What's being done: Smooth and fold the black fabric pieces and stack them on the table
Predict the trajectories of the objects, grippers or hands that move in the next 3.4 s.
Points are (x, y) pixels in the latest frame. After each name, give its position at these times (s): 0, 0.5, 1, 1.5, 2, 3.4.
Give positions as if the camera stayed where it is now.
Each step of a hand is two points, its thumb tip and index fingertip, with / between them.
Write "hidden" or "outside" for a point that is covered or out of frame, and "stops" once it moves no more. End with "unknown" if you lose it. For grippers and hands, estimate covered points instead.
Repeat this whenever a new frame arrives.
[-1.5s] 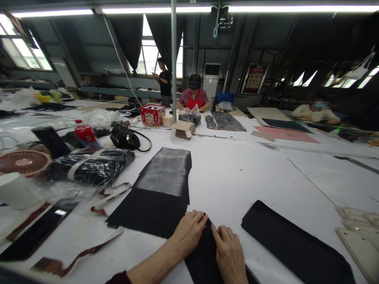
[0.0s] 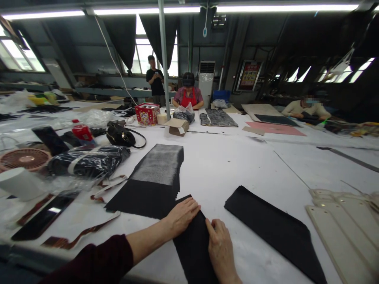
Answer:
black fabric piece: (194, 243) (198, 244) (202, 250) (202, 255) (202, 253) (269, 225)
left hand: (194, 215)/(204, 209) (195, 222)/(210, 216) (198, 231)/(217, 227) (206, 243)/(226, 242) (197, 241)/(219, 236) (262, 200)/(264, 202)
right hand: (214, 231)/(205, 220) (221, 243)/(212, 231) (227, 254)/(219, 242) (234, 266)/(224, 252) (250, 277)/(235, 262) (296, 221)/(284, 217)

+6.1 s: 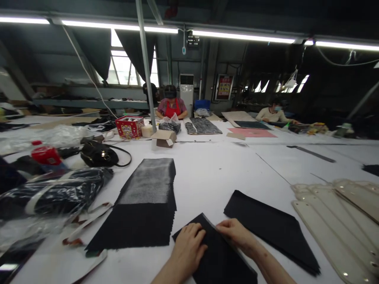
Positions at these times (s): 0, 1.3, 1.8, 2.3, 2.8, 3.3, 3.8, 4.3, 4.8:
black fabric piece: (214, 254) (204, 237) (204, 235) (201, 239) (204, 247) (215, 257) (226, 262) (238, 271) (243, 279)
left hand: (203, 246)/(207, 234) (199, 227)/(206, 216) (199, 227)/(205, 216) (195, 221)/(203, 212) (199, 225)/(205, 215) (201, 229)/(209, 218) (203, 233)/(214, 225) (208, 239)/(221, 232) (212, 249)/(229, 241)
right hand: (215, 229)/(216, 234) (208, 228)/(202, 219) (208, 228)/(202, 219) (206, 223)/(199, 215) (213, 230)/(204, 221) (222, 241)/(212, 230) (228, 251)/(220, 240) (238, 262)/(228, 249) (247, 275)/(237, 263)

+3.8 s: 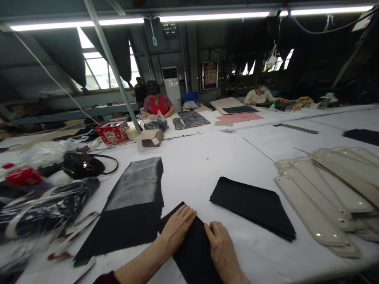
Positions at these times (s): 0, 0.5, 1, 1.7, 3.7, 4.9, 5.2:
black fabric piece: (193, 248) (196, 250) (196, 252) (195, 251) (241, 197) (253, 202) (253, 202)
black fabric piece: (121, 230) (121, 230) (121, 230) (121, 230) (123, 229) (119, 234) (196, 236)
left hand: (188, 224)/(199, 214) (191, 228)/(205, 219) (196, 236)/(212, 227) (208, 249)/(226, 242) (146, 216)/(147, 214) (147, 220)/(151, 221) (192, 242)/(196, 231)
right hand: (212, 235)/(203, 226) (220, 244)/(211, 234) (229, 253)/(219, 245) (240, 267)/(227, 251) (221, 202)/(219, 191) (165, 204)/(162, 211) (193, 210)/(196, 220)

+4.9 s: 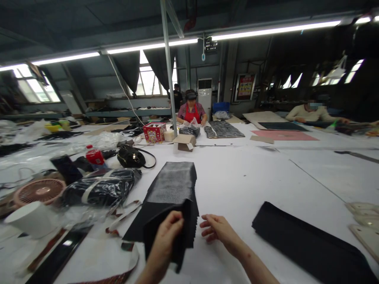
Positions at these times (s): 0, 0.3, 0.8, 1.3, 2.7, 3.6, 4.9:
black fabric piece: (169, 233) (244, 266) (232, 263) (226, 261) (230, 270) outside outside
left hand: (198, 229)/(199, 231) (239, 272)/(243, 260) (222, 239)/(229, 235) (221, 236)/(228, 225) (220, 237)/(227, 225) (231, 248)/(242, 240) (253, 281)/(271, 275)
right hand: (208, 216)/(201, 222) (239, 233)/(240, 246) (235, 237)/(228, 233) (234, 243)/(224, 231) (238, 243)/(228, 232) (259, 267)/(247, 255) outside

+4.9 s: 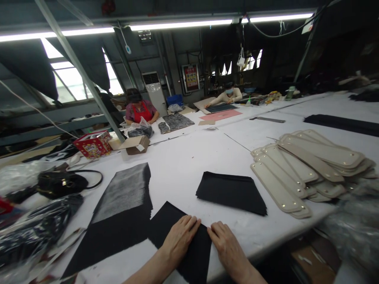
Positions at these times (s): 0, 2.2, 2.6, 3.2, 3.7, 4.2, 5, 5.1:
black fabric piece: (186, 241) (221, 183) (233, 189) stops
black fabric piece: (110, 236) (109, 237) (107, 236) (69, 246) (144, 237) (179, 233) (168, 234) (168, 234)
left hand: (191, 233)/(203, 222) (133, 216)/(136, 215) (120, 216)/(123, 219) (41, 243)/(55, 237) (155, 219)/(157, 222) (172, 223)/(174, 217) (166, 216)/(170, 205) (166, 216)/(170, 205)
right hand: (215, 236)/(206, 232) (190, 190)/(190, 185) (142, 214)/(137, 220) (132, 217)/(129, 224) (154, 197)/(155, 213) (179, 210)/(177, 210) (178, 216)/(170, 212) (178, 216)/(171, 212)

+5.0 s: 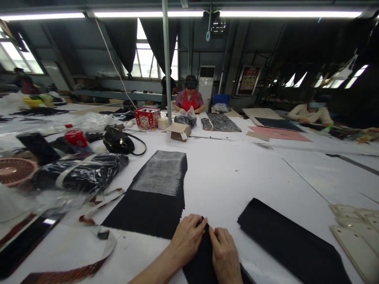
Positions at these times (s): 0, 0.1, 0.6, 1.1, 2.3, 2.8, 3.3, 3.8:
black fabric piece: (204, 260) (204, 260) (200, 258) (201, 262) (214, 279) outside outside outside
left hand: (202, 231)/(209, 221) (202, 231)/(209, 220) (202, 226)/(206, 212) (198, 229)/(208, 219) (210, 241)/(221, 234) (215, 253)/(230, 246) (217, 262)/(242, 267) (214, 257)/(237, 261)
right hand: (215, 240)/(207, 229) (215, 239)/(207, 228) (214, 237)/(206, 225) (213, 234)/(206, 222) (239, 271)/(228, 256) outside/(236, 271) outside outside

